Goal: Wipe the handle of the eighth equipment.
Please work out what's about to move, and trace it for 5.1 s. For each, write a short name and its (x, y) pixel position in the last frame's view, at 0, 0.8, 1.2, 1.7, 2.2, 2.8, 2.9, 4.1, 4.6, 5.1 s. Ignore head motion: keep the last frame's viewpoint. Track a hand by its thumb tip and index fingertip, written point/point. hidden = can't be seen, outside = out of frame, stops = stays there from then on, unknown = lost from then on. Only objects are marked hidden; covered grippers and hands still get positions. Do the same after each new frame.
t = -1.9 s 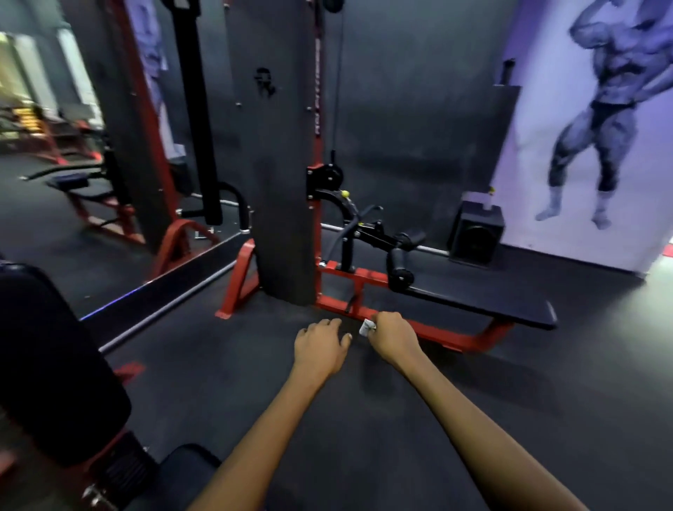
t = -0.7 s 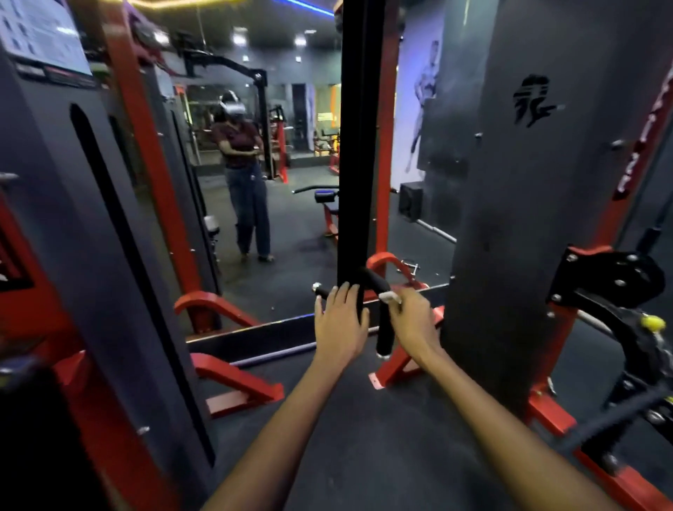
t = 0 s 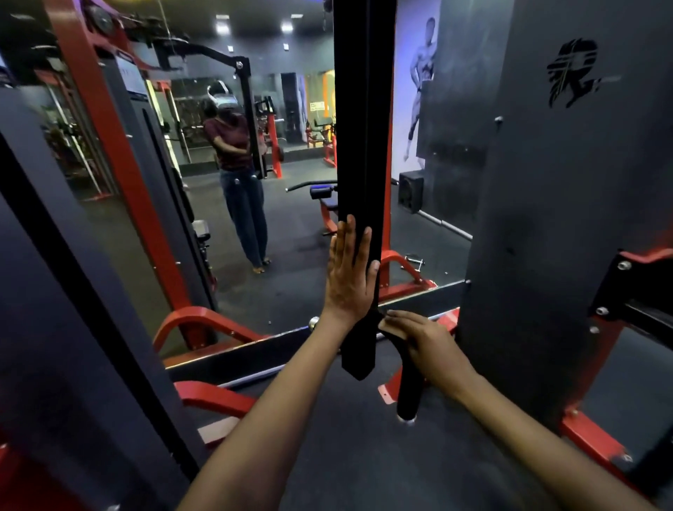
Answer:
small white wipe: (383, 321) (378, 312) (418, 306) (408, 303) (411, 296) (404, 323) (412, 337) (439, 377) (442, 383) (438, 376)
left hand: (372, 255)/(360, 219) (377, 256)/(368, 220) (376, 255)/(363, 222) (376, 255)/(364, 224) (380, 270)/(375, 240) (377, 271)/(374, 241) (378, 273)/(375, 244) stops
right hand: (393, 338)/(382, 324) (399, 327)/(373, 307) (433, 321)/(415, 300) (411, 312)/(394, 307) (425, 314)/(406, 291) (426, 335)/(410, 307) (429, 359)/(418, 325) (448, 408)/(437, 372) (445, 402)/(434, 385) (441, 385)/(427, 362)

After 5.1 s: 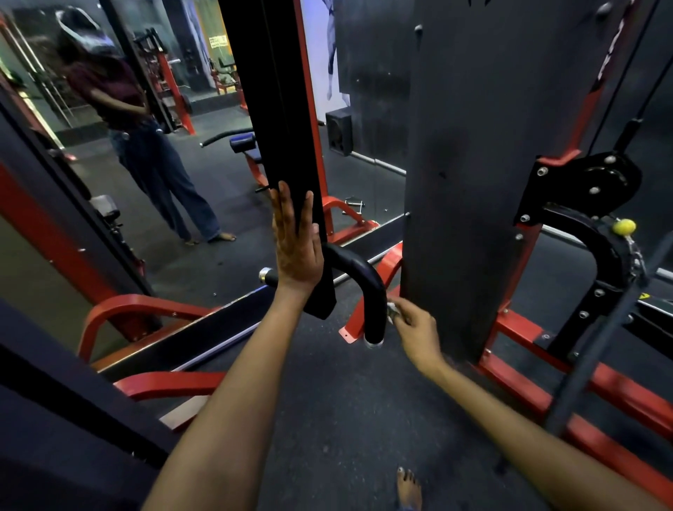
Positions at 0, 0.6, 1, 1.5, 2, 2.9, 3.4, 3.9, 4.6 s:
small white wipe: (392, 310) (391, 297) (391, 334) (387, 333) (362, 270) (362, 239) (392, 329) (391, 340) (367, 333)
left hand: (308, 217)/(301, 182) (311, 218)/(302, 183) (311, 219)/(302, 184) (311, 219)/(304, 185) (313, 218)/(305, 185) (316, 218)/(307, 185) (319, 223)/(309, 192) (313, 231)/(303, 199) (316, 227)/(309, 196)
right hand: (397, 318)/(380, 299) (385, 309)/(370, 297) (397, 336)/(382, 321) (397, 349)/(381, 325) (379, 302)/(360, 286) (375, 255)/(363, 230) (406, 341)/(395, 319) (399, 338)/(383, 329) (381, 351)/(375, 338)

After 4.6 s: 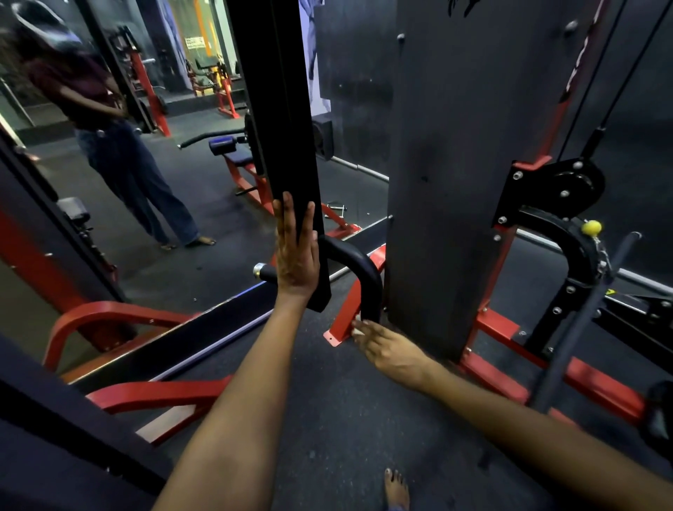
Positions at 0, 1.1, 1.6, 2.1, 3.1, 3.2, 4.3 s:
small white wipe: (359, 331) (378, 281) (373, 280) (386, 331) (253, 393) (224, 373) (233, 213)
left hand: (310, 224)/(305, 192) (305, 231)/(301, 200) (302, 235)/(289, 202) (303, 266)/(281, 227) (193, 433)/(173, 400) (170, 409)/(154, 381) (210, 215)/(211, 206)
right hand: (373, 348)/(366, 335) (379, 293)/(360, 290) (383, 303)/(378, 267) (394, 331)/(387, 332) (260, 384)/(263, 383) (228, 366)/(236, 365) (234, 210)/(238, 212)

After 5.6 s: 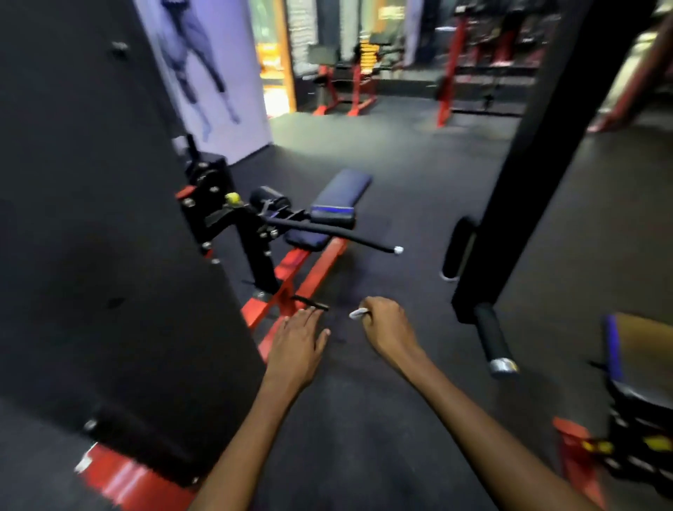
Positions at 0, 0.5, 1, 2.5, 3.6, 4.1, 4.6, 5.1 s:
small white wipe: (359, 313) (502, 297) (479, 311) (528, 375) (492, 301) (520, 301) (518, 300) (522, 325)
left hand: (327, 329)/(318, 317) (438, 290)/(441, 265) (519, 226)/(500, 174) (520, 229)/(510, 189) (523, 235)/(508, 191) (521, 238)/(509, 194) (526, 237)/(515, 194) (532, 247)/(510, 198)
right hand: (367, 312)/(361, 312) (512, 317)/(502, 302) (485, 331)/(477, 316) (524, 366)/(513, 362) (496, 300)/(497, 310) (529, 311)/(522, 304) (524, 306)/(516, 305) (514, 332)/(499, 331)

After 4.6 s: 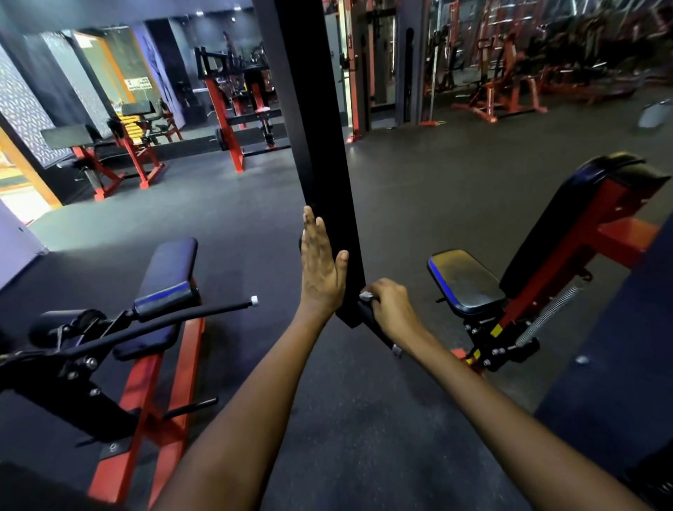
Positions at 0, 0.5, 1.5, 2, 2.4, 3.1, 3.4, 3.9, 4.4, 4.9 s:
small white wipe: (367, 295) (380, 315) (366, 314) (378, 312) (409, 322) (527, 272) (532, 273) (475, 222) (386, 184) (287, 194)
left hand: (341, 243)/(312, 211) (350, 249)/(310, 216) (345, 253)/(310, 223) (341, 257)/(304, 228) (337, 269)/(301, 238) (465, 270)/(449, 253) (492, 280)/(469, 269) (453, 225)/(434, 224) (375, 192)/(363, 195) (282, 202)/(270, 205)
right hand: (373, 298)/(368, 299) (378, 324)/(367, 330) (377, 345)/(368, 352) (377, 327)/(361, 320) (428, 337)/(403, 329) (542, 275)/(535, 278) (550, 274)/(540, 274) (481, 221)/(481, 224) (391, 183)/(390, 186) (290, 192)/(290, 195)

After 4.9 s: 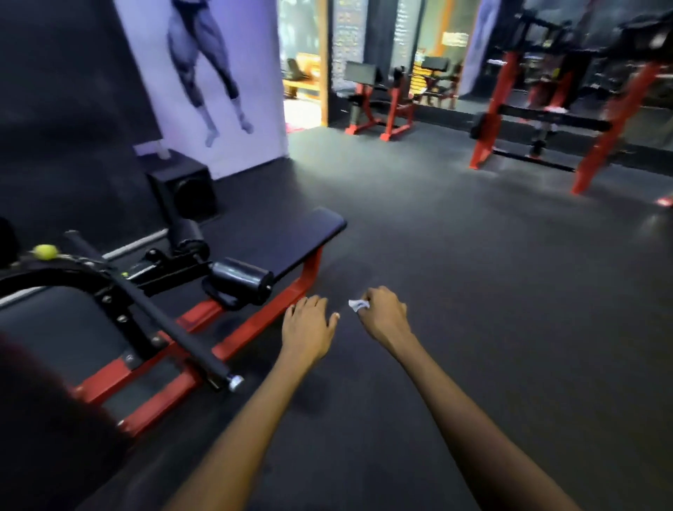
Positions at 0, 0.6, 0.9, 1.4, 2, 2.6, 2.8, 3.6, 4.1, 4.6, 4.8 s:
small white wipe: (359, 305) (249, 249) (206, 256) (172, 301) (226, 366) (190, 352) (214, 374) (208, 362) (212, 357) (203, 339) (196, 339)
left hand: (335, 313)/(326, 298) (237, 256)/(223, 251) (196, 268)/(179, 265) (173, 342)/(150, 352) (243, 368)/(213, 401) (238, 377)/(216, 397) (240, 377)/(216, 397) (229, 371)/(217, 385) (214, 369)/(198, 373) (207, 363)/(196, 365) (208, 362)/(197, 364)
right hand: (363, 306)/(363, 308) (251, 247)/(251, 249) (207, 254)/(210, 256) (176, 301)/(175, 300) (223, 353)/(216, 371) (193, 335)/(183, 351) (220, 362)/(218, 374) (211, 347)/(197, 364) (212, 345)/(200, 360) (212, 333)/(204, 348) (209, 334)/(197, 346)

